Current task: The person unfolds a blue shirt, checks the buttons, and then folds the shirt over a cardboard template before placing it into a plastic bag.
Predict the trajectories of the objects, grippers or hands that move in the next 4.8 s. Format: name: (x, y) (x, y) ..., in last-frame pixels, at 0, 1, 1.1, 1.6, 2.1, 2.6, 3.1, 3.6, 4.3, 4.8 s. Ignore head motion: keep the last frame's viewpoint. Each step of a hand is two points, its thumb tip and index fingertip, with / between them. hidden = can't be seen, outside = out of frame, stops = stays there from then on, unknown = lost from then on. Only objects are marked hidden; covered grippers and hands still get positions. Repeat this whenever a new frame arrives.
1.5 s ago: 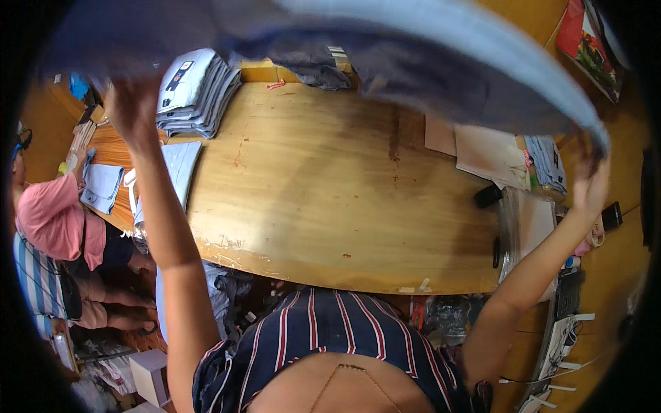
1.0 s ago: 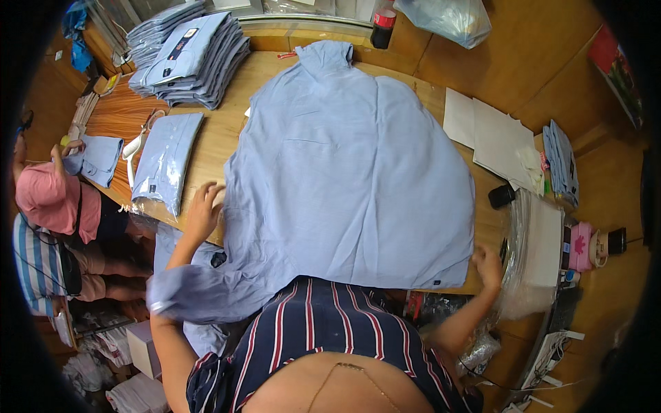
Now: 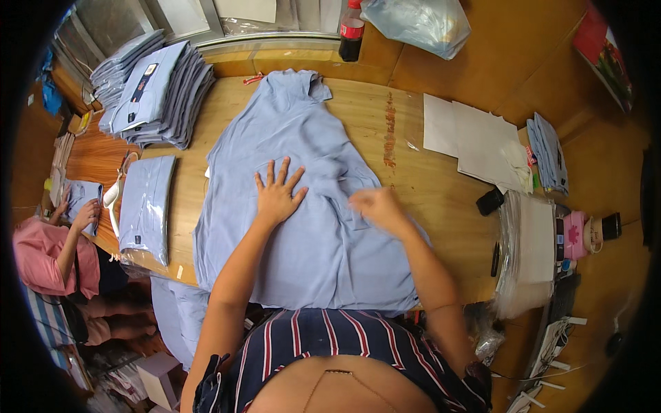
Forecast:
light blue shirt: (305, 201) (331, 202) (332, 201) (344, 213) (336, 206) (340, 206) (340, 201) (332, 213) (330, 214) (339, 219)
left hand: (303, 190)/(297, 172) (304, 191)/(301, 168) (304, 193)/(302, 170) (303, 199)/(301, 177) (266, 135)/(262, 122) (267, 122)/(262, 112) (301, 169)/(300, 148) (212, 249)/(199, 249) (199, 189)/(191, 180) (238, 207)/(224, 204)
right hand: (362, 197)/(361, 194) (434, 198)/(456, 186) (437, 222)/(459, 215) (455, 317)/(464, 310) (429, 136)/(430, 134) (462, 131)/(468, 124) (368, 191)/(374, 169) (458, 264)/(468, 265) (433, 218)/(442, 204) unknown

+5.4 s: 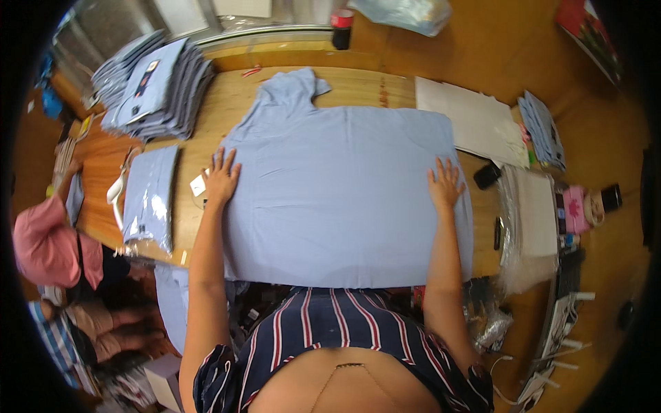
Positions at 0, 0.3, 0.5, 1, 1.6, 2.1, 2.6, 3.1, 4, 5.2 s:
light blue shirt: (341, 191) (345, 191) (344, 188) (324, 193) (330, 158) (330, 158) (328, 159) (345, 190) (334, 221) (320, 220)
cardboard template sheet: hidden (466, 119) (462, 118) (451, 95) (271, 215) (265, 216) (267, 217) (275, 254) stops
left hand: (239, 166)/(233, 150) (242, 163)/(236, 144) (267, 202)/(262, 177) (211, 248)/(201, 236) (221, 228)/(209, 209) (218, 250)/(210, 243) (228, 255)/(221, 246) (230, 158)/(228, 155) (228, 262)/(230, 233) (235, 259)/(220, 227)
right hand: (427, 172)/(438, 160) (462, 151)/(464, 145) (452, 145)/(464, 135) (483, 111)/(483, 103) (327, 172)/(324, 173) (316, 169)/(315, 169) (316, 176)/(314, 176) (439, 116)/(432, 108) (476, 242)/(476, 234) (327, 151)/(322, 152)

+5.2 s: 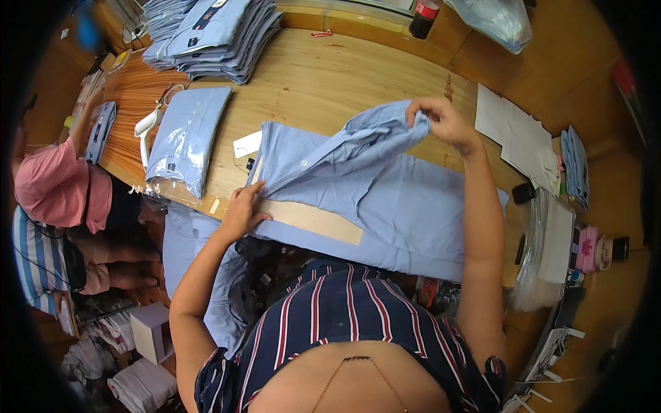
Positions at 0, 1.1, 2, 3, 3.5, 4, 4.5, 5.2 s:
light blue shirt: (372, 196) (381, 212) (387, 200) (382, 207) (383, 196) (364, 188) (363, 185) (390, 197)
cardboard template sheet: (312, 221) (308, 217) (281, 157) stops
left hand: (270, 219)/(262, 182) (289, 176)/(284, 149) (267, 285)/(268, 256) (411, 213)/(425, 188) (242, 183)/(249, 176) (273, 189)/(271, 170) (269, 186)/(265, 161) (258, 195)/(266, 160)
right hand: (412, 129)/(407, 128) (467, 212)/(482, 201) (473, 289)/(474, 272) (491, 203)/(505, 195) (324, 239)/(313, 215) (399, 95)/(408, 89) (378, 61)/(373, 56) (474, 220)/(469, 217)

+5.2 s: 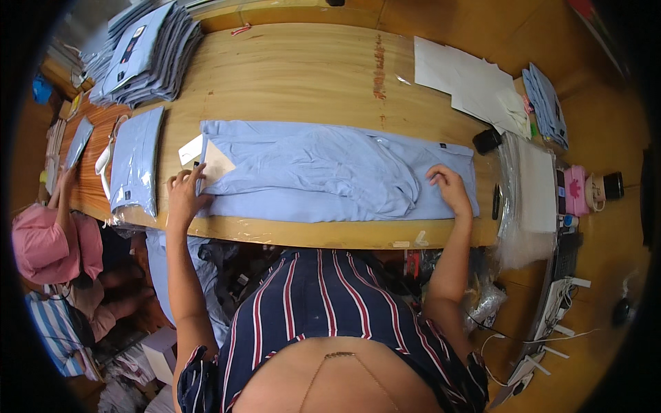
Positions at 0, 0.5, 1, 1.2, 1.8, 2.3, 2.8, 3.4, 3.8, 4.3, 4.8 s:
light blue shirt: (336, 173) (320, 174) (311, 170) (276, 169) (269, 169) (272, 166) (269, 168) (300, 183) (322, 187) stops
cardboard template sheet: (217, 164) (217, 164) (217, 164) (217, 164) (217, 164) (217, 164) (180, 170) (256, 163) (304, 132) hidden hidden
left hand: (205, 200)/(204, 166) (261, 171)/(262, 145) (381, 197)/(385, 168) (314, 130)/(333, 137) (328, 178)/(319, 141) (366, 217)/(375, 192) (361, 209)/(364, 184) (246, 208)/(238, 198) (275, 151)/(276, 136) (274, 132)/(273, 129) (275, 134)/(276, 133)
right hand: (436, 180)/(429, 178) (440, 200)/(459, 195) (440, 188)/(452, 182) (349, 183)/(343, 168) (359, 203)/(351, 188) (347, 134)/(335, 117) (394, 158)/(375, 144) (287, 123)/(291, 124) (367, 133)/(356, 131) (360, 128)/(356, 125) (362, 128)/(356, 125)

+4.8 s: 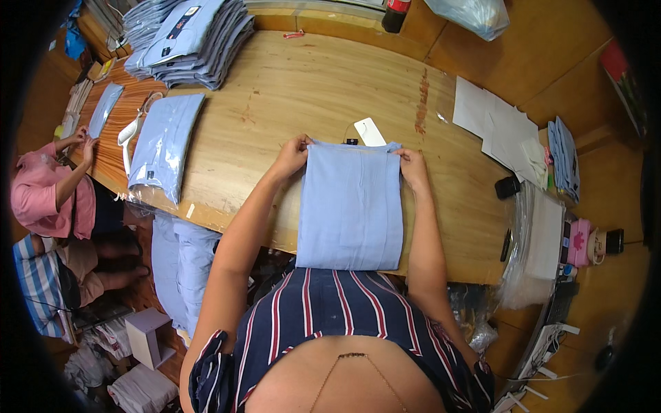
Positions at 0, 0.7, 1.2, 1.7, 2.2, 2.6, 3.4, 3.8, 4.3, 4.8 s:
light blue shirt: (351, 206) (348, 206) (350, 205) (348, 207) (350, 207) (348, 203) (383, 144) (362, 184) (364, 190) (371, 181)
left hand: (313, 147)/(314, 146) (323, 150)/(307, 146) (324, 150)/(308, 141) (355, 237)/(360, 182) (354, 231)/(357, 182) (320, 157)/(301, 146) (322, 158)/(330, 148) (309, 263)/(320, 254) (312, 240)/(322, 226) (365, 216)/(375, 190)
right hand: (395, 156)/(390, 153) (385, 151)/(393, 150) (386, 148)/(398, 141) (357, 210)/(359, 200) (405, 263)/(410, 272) (377, 157)/(393, 149) (433, 181)/(435, 170) (381, 259)/(367, 248) (406, 184)/(397, 173) (466, 140)/(465, 135)

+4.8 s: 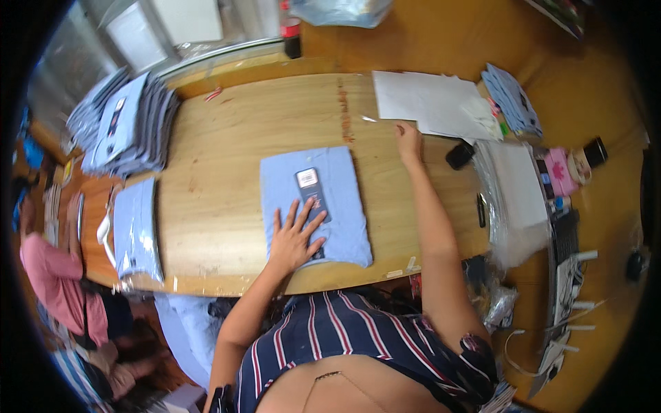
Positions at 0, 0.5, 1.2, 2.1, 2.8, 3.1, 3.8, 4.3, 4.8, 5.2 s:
light blue shirt: (315, 206) (320, 206) (307, 245) stops
clear plastic bag with white sheet: (516, 196) (513, 189) (394, 180) (303, 179) (304, 189) (303, 184) (300, 190) (298, 192) (302, 191) (319, 198)
left hand: (323, 240)/(323, 213) (311, 241)/(311, 214) (344, 203)/(339, 188) (318, 201)/(318, 177) (344, 199)/(350, 180) stops
right hand: (397, 128)/(395, 124) (513, 232)/(520, 226) (343, 231)/(347, 221) (359, 226)/(359, 212) (361, 259)/(367, 250) (331, 237)/(335, 213) (355, 253)/(357, 253) (323, 242)/(323, 237) (357, 267)/(355, 257) (384, 230)/(385, 218)

